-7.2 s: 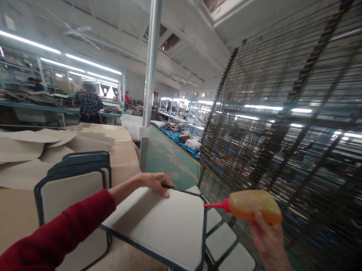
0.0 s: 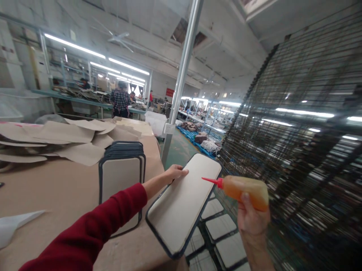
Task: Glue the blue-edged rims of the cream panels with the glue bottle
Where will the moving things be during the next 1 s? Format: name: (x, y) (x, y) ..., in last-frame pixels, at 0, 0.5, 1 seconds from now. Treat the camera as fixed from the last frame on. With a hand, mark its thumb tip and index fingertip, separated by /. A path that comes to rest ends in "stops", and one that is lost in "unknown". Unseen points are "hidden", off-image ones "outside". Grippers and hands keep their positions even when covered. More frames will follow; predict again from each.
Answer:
amber glue bottle with red nozzle: (243, 190) (246, 197) (243, 194)
left hand: (194, 171)/(186, 173) (188, 181)/(194, 175) (188, 188)/(194, 180)
right hand: (243, 190)/(252, 187) (247, 198)/(256, 196) (241, 196)/(252, 195)

